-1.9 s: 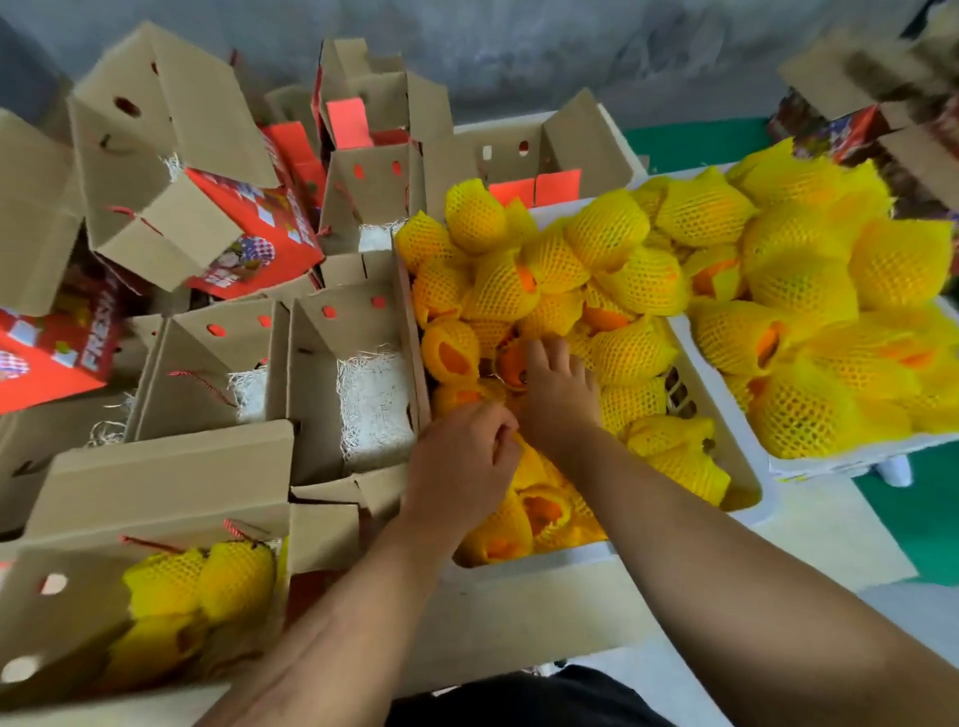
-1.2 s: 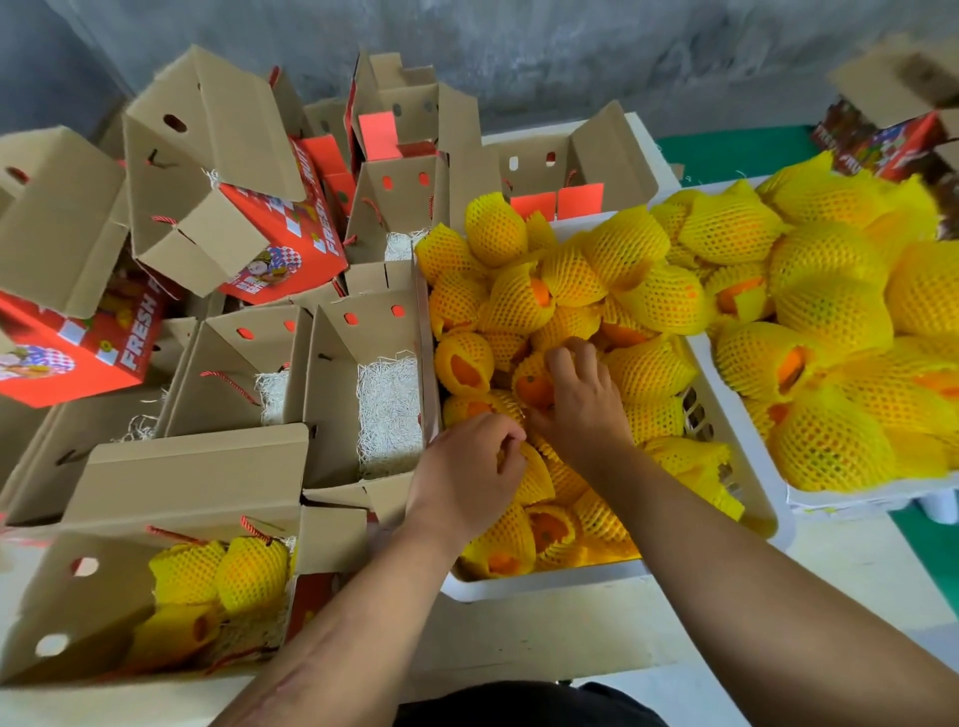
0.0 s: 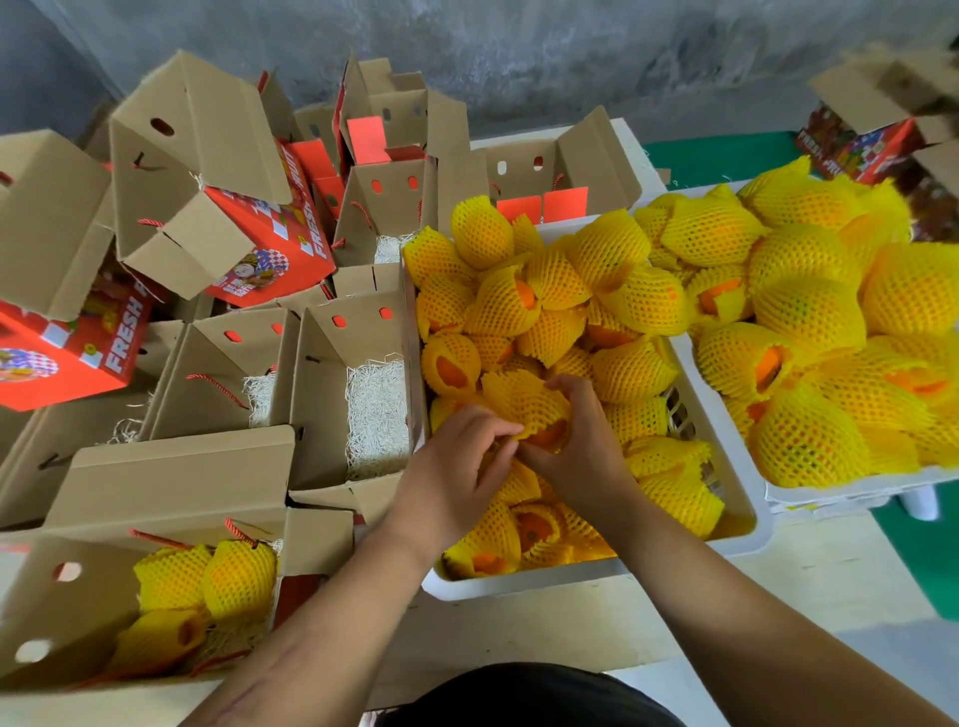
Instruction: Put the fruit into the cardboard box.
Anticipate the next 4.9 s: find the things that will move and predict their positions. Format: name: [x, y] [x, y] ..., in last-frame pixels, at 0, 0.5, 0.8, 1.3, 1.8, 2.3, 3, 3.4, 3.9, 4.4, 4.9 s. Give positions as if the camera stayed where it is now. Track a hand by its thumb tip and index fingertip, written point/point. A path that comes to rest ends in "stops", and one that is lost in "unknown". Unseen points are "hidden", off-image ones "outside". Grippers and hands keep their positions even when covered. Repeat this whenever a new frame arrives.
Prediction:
fruit in yellow foam net: [527, 405] [533, 418] [528, 428] [531, 430] [530, 436] [519, 438] [329, 450] [250, 506] [284, 498] [207, 491] [92, 577]
fruit in yellow foam net: [451, 364] [451, 364] [451, 364] [451, 364] [451, 364] [451, 364] [447, 366] [455, 361] [461, 364] [425, 408] [147, 595]
left hand: [513, 442]/[518, 432] [492, 435]/[497, 436] [509, 444]/[513, 424] [509, 441]/[509, 438] [516, 451]/[513, 439] [535, 474]/[517, 411] [312, 426]/[328, 398] [223, 486]/[264, 448] [273, 478]/[293, 444] [183, 460]/[216, 449] [84, 581]/[116, 545]
right hand: [511, 445]/[543, 386] [520, 432]/[536, 383] [537, 443]/[528, 396] [536, 439]/[527, 397] [539, 436]/[517, 406] [512, 424]/[515, 405] [439, 403]/[461, 340] [442, 365]/[473, 336] [436, 368]/[469, 348] [414, 381]/[424, 361] [103, 603]/[147, 559]

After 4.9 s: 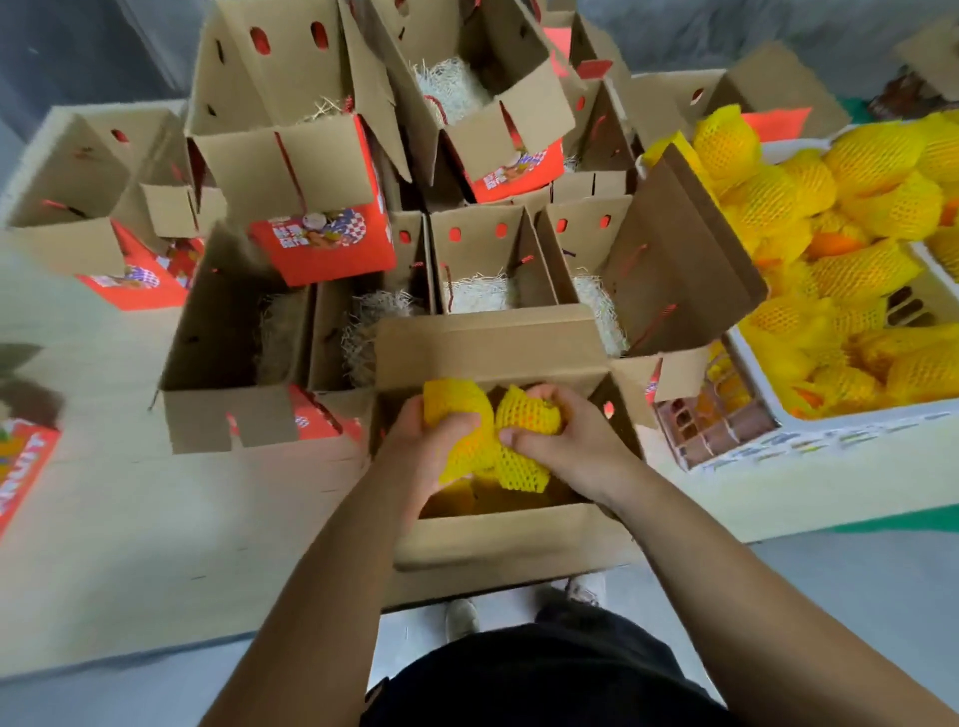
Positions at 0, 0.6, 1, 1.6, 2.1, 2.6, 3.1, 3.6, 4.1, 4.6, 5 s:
fruit in yellow foam net: [457, 424] [449, 451] [463, 448] [492, 495] [488, 493] [497, 494] [507, 495] stops
fruit in yellow foam net: [526, 436] [549, 452] [552, 435] stops
fruit in yellow foam net: [922, 376] [922, 376] [922, 376] [922, 376] [922, 376] [922, 376] [923, 380] [925, 384] [919, 375] [842, 297] [827, 299]
left hand: [482, 418]/[463, 400] [465, 440]/[435, 422] [476, 417]/[452, 417] [469, 418]/[477, 439] [488, 432]/[501, 438] [749, 342]/[769, 335] [823, 312]/[804, 317] [804, 317]/[785, 325] [798, 317]/[785, 327] [871, 349]/[807, 331] [819, 332]/[800, 328]
right hand: [501, 439]/[519, 405] [564, 486]/[548, 445] [461, 474]/[458, 440] [525, 490]/[509, 491] [501, 498]/[497, 499] [727, 364]/[732, 383] [871, 369]/[864, 346] [958, 388]/[899, 358] outside/[903, 351] [878, 302]/[851, 292] [849, 298]/[826, 289]

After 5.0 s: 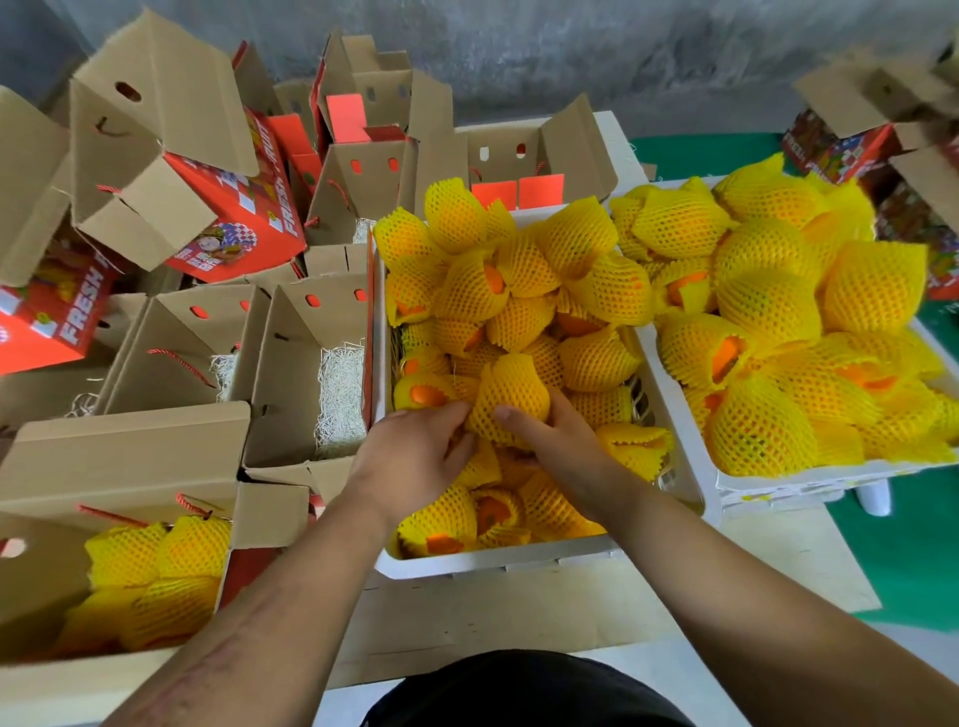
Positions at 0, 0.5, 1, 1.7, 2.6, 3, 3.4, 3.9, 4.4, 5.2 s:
fruit in yellow foam net: [509, 399] [466, 403] [473, 407] [329, 418] [48, 560] [96, 562] [80, 567] [58, 575] stops
fruit in yellow foam net: [519, 410] [521, 411] [530, 420] [416, 446] [139, 564] [169, 553] [159, 561] [147, 568] [134, 574] [134, 574]
fruit in yellow foam net: [632, 450] [632, 450] [632, 450] [632, 450] [632, 450] [632, 450] [632, 450] [632, 450] [632, 450] [551, 425]
left hand: [476, 443]/[459, 437] [492, 434]/[450, 367] [499, 437]/[455, 375] [332, 446]/[347, 396] [37, 530]/[67, 524] [97, 524]/[87, 517] [69, 544]/[90, 538] [107, 573]/[128, 565] [369, 482]/[399, 463] [493, 444]/[496, 408]
right hand: [496, 407]/[509, 388] [509, 424]/[517, 356] [494, 438]/[513, 382] [344, 462]/[418, 391] [117, 523]/[105, 535] [128, 559]/[200, 510] [118, 599]/[206, 517] [154, 559]/[169, 519] [402, 471]/[375, 437] [529, 452]/[543, 406]

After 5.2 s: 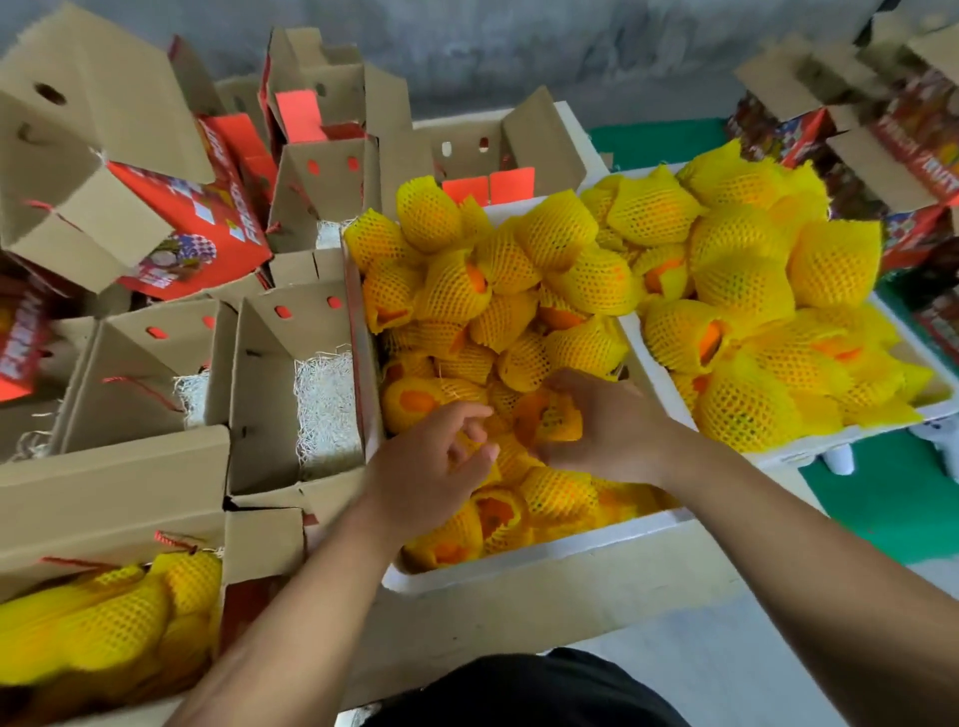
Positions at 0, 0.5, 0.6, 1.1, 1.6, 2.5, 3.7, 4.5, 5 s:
fruit in yellow foam net: [114, 624] [114, 624] [114, 624] [114, 624] [114, 624] [114, 624] [114, 624] [105, 592] [95, 588]
fruit in yellow foam net: [548, 421] [493, 435] [493, 439] [484, 444] [481, 422] [443, 406] [2, 622] [53, 675] [75, 670]
fruit in yellow foam net: [586, 348] [586, 348] [586, 348] [586, 348] [586, 348] [556, 365] [182, 585] stops
left hand: [493, 447]/[493, 410] [506, 460]/[491, 435] [483, 446]/[476, 440] [470, 407]/[457, 400] [518, 448]/[458, 353] [466, 425]/[430, 369] [5, 601]/[23, 578] [30, 681]/[89, 646] [65, 673]/[82, 628]
right hand: [531, 451]/[539, 403] [474, 436]/[485, 414] [475, 464]/[480, 417] [476, 448]/[462, 424] [510, 400]/[517, 365] [520, 393]/[570, 331] [136, 638]/[189, 547] [110, 577]/[126, 581] [82, 632]/[97, 631]

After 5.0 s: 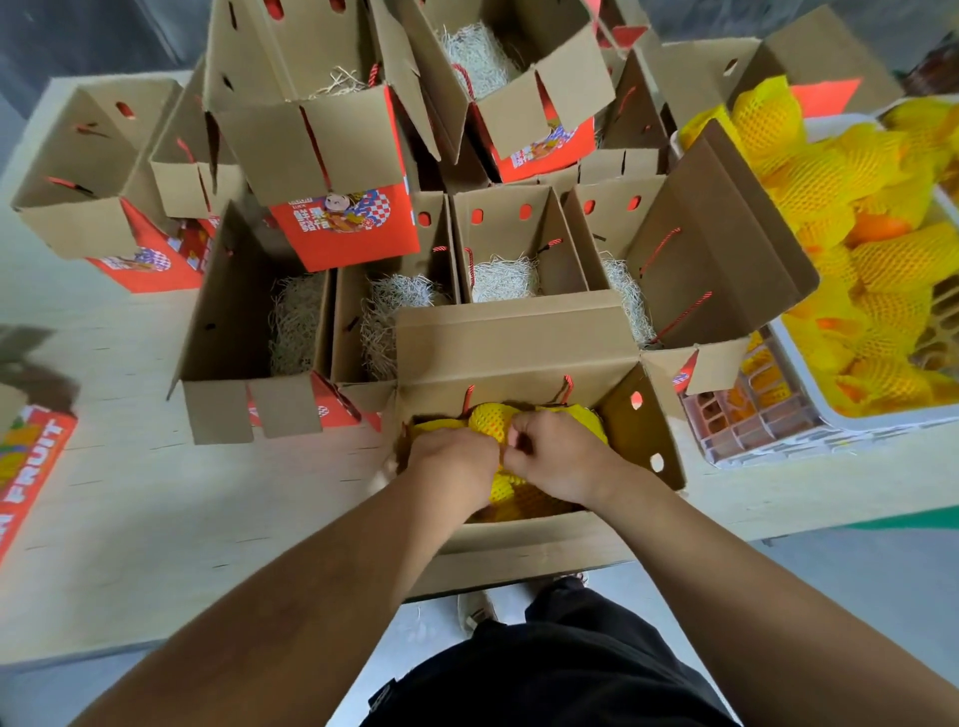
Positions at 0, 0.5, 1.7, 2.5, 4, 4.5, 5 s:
fruit in yellow foam net: outside outside outside [934, 325] [556, 435] [572, 452] [549, 483]
fruit in yellow foam net: hidden hidden [835, 300] [871, 281] [599, 377] [611, 451] [591, 467]
left hand: [489, 487]/[477, 458] [481, 492]/[476, 463] [852, 345]/[839, 323] [843, 381]/[813, 327] [564, 468]/[556, 405] [543, 489]/[546, 453] [475, 488]/[465, 471]
right hand: [506, 454]/[518, 455] [507, 430]/[518, 438] [885, 317]/[863, 287] [876, 302]/[873, 267] [579, 421]/[608, 349] [617, 480]/[578, 411] [611, 475]/[586, 431]

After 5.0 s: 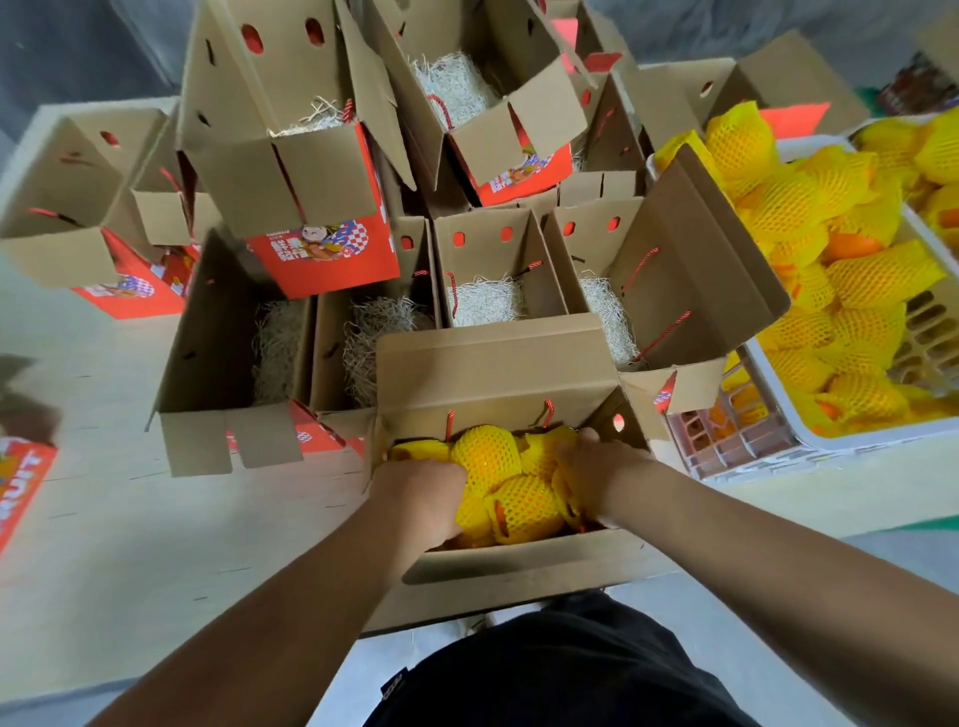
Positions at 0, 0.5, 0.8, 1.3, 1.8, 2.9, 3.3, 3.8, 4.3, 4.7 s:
fruit in yellow foam net: [574, 489] [563, 423] [561, 400] [560, 426] [586, 497] [655, 471] stops
fruit in yellow foam net: [883, 274] [883, 274] [883, 274] [883, 274] [883, 274] [891, 268] [865, 281] [859, 287] [836, 292] [836, 285]
fruit in yellow foam net: [782, 204] [782, 204] [782, 204] [782, 204] [782, 204] [782, 204] [782, 204] [782, 204] [771, 217] [868, 229]
left hand: [456, 515]/[447, 497] [524, 454]/[528, 418] [538, 427]/[526, 394] [571, 472]/[569, 456] [521, 507]/[513, 487] [804, 330]/[805, 330] [808, 322]/[809, 321] [911, 317]/[840, 265] [894, 300]/[807, 231] [902, 280]/[805, 226]
right hand: [593, 498]/[568, 454] [556, 411]/[566, 408] [555, 398]/[534, 425] [573, 388]/[538, 417] [605, 504]/[606, 482] [864, 311]/[861, 276] [887, 279]/[866, 248] [881, 279]/[866, 256] [796, 221]/[790, 154] [889, 232]/[865, 228]

